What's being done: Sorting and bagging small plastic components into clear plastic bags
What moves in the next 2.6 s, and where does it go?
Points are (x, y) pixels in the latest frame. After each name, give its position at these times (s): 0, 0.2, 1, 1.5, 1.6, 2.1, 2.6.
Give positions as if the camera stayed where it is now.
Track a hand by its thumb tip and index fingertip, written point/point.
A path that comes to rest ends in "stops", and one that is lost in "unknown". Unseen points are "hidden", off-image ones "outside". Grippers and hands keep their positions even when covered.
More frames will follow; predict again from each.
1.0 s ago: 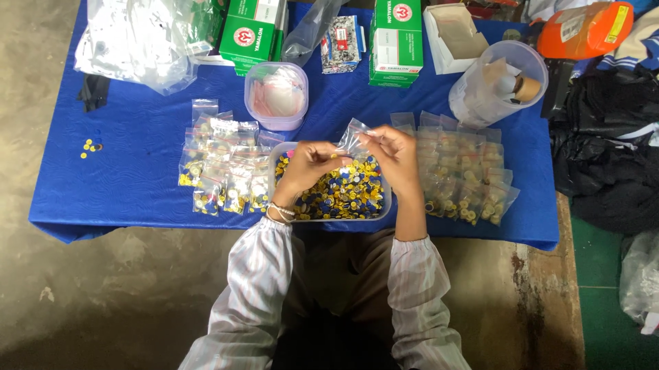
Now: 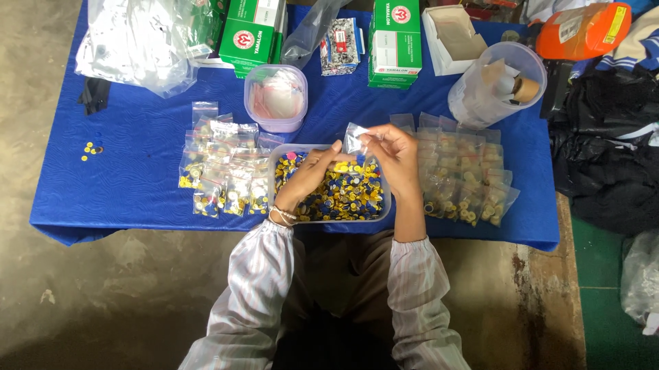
small clear zip bag with yellow and blue components: (356, 141) (355, 153) (344, 151) (345, 153) (345, 153) (345, 153) (311, 145)
left hand: (340, 140)/(357, 156) (359, 176)/(361, 171) (340, 148)/(341, 148) (339, 148)/(343, 148) (335, 148)/(337, 148) (337, 147)/(336, 149) (299, 147)/(303, 144)
right hand: (365, 139)/(364, 131) (362, 140)/(364, 124) (352, 147)/(351, 145) (352, 149)/(352, 150) (354, 149)/(355, 150) (353, 148)/(353, 151) (349, 145)/(346, 143)

